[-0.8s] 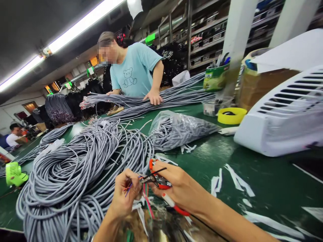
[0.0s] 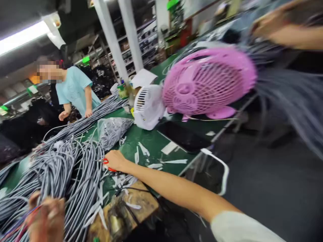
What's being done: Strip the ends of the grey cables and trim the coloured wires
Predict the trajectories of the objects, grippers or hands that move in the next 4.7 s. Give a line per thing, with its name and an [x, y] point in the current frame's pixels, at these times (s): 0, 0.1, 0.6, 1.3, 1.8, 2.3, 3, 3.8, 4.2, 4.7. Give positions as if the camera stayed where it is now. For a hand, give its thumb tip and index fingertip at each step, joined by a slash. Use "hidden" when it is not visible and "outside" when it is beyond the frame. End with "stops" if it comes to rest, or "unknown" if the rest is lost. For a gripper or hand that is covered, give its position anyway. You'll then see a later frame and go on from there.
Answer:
red-handled scissors: [107, 165] [109, 163] [115, 159] [115, 160] [119, 157] stops
grey cable with white-wrapped end: hidden hidden hidden hidden [69, 240] [34, 223] [78, 196] [92, 187] stops

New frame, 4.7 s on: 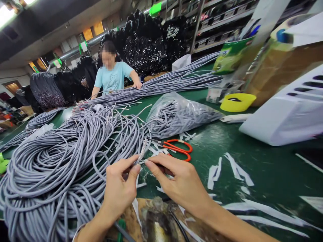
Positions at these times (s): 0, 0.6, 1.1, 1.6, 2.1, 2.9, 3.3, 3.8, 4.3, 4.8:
left hand: [138, 166]/[142, 157] [140, 169]/[146, 162] [135, 167]/[139, 166] [139, 169]/[141, 167] [137, 169]/[140, 171] [134, 165]/[137, 167] [135, 166]/[139, 167] [134, 162]/[140, 167] [136, 166]/[140, 167] [136, 162]/[142, 169]
right hand: [148, 162]/[145, 169] [147, 164]/[145, 175] [153, 163]/[152, 170] [147, 165]/[146, 176] [150, 166]/[148, 172] [150, 164]/[149, 171] [148, 173]/[147, 183] [151, 161]/[149, 173] [148, 191]/[143, 199] [153, 161]/[151, 171]

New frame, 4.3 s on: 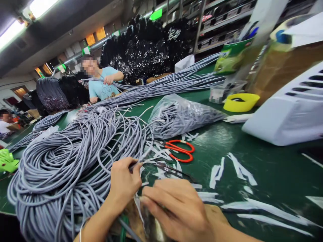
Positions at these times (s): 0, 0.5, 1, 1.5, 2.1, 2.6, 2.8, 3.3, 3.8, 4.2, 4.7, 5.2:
grey cable with white-wrapped end: [134, 165] [135, 163] [137, 166] [136, 164] [135, 166] [134, 164] [134, 164] [133, 166] [111, 151] [131, 157] [137, 161] [131, 157]
left hand: [138, 165]/[142, 166] [137, 161]/[143, 168] [141, 165]/[146, 171] [138, 162]/[141, 165] [139, 164]/[143, 168] [139, 159]/[144, 164] [143, 161]/[144, 167] [143, 158]/[139, 169] [127, 149]/[124, 162] [140, 155]/[138, 152] [146, 161]/[145, 160] [136, 155]/[139, 157]
right hand: [147, 186]/[144, 194] [153, 159]/[151, 169] [148, 160]/[149, 172] [153, 158]/[153, 170] [150, 163]/[148, 172] [149, 163]/[145, 170] [148, 162]/[146, 170] [146, 166]/[143, 174] unknown

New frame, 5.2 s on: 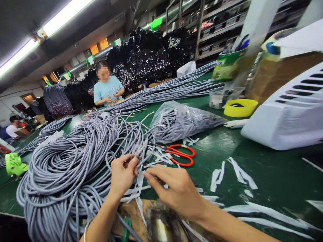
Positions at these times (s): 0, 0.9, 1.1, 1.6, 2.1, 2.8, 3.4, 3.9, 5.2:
grey cable with white-wrapped end: [133, 159] [138, 166] [137, 167] [137, 169] [135, 165] [137, 168] [138, 167] [140, 164] [136, 167]
left hand: [138, 157]/[141, 159] [141, 166]/[147, 163] [143, 167]/[148, 164] [143, 167]/[148, 165] [141, 161]/[145, 161] [142, 163]/[147, 161] [139, 164]/[143, 167] [144, 160]/[143, 168] [140, 159]/[137, 165]
right hand: [148, 177]/[146, 182] [147, 162]/[154, 176] [145, 164]/[153, 178] [156, 172]/[151, 181] [148, 166]/[147, 176] [149, 160]/[149, 171] [150, 159]/[151, 172] [152, 159]/[155, 174] [153, 182]/[148, 188]

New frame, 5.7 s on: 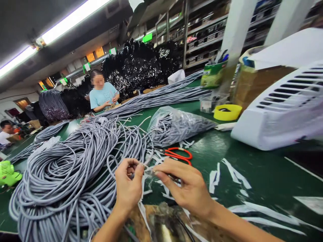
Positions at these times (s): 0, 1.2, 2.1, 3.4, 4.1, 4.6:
grey cable with white-wrapped end: [140, 169] [147, 172] [145, 170] [148, 179] [131, 161] [72, 168]
left hand: [143, 164]/[140, 168] [151, 169]/[149, 178] [146, 164]/[145, 171] [146, 191]/[142, 182] [139, 169]/[132, 154] [81, 161]/[75, 164]
right hand: [156, 172]/[153, 179] [152, 159]/[159, 174] [149, 167]/[150, 173] [163, 175]/[177, 182] [176, 129]/[175, 135] [150, 145]/[151, 146]

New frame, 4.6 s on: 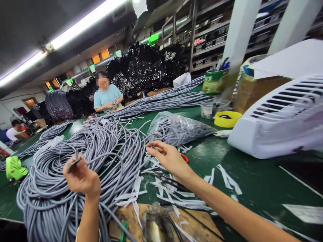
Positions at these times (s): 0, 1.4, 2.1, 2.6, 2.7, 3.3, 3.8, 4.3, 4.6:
grey cable with white-wrapped end: [75, 163] [147, 162] [140, 157] [144, 159] [140, 157] [149, 161] stops
left hand: [82, 159]/[77, 160] [148, 163]/[152, 163] [141, 157]/[144, 156] [144, 158]/[149, 161] [136, 152]/[140, 156] [150, 161]/[154, 169] [151, 159]/[150, 164] [149, 159]/[152, 161] [149, 159]/[156, 164]
right hand: [144, 148]/[146, 149] [158, 158]/[156, 170] [160, 154]/[156, 160] [160, 164]/[155, 171] [159, 180]/[156, 189] [153, 163]/[153, 156] [152, 161]/[156, 163] [156, 159]/[155, 161] [153, 165]/[154, 167]

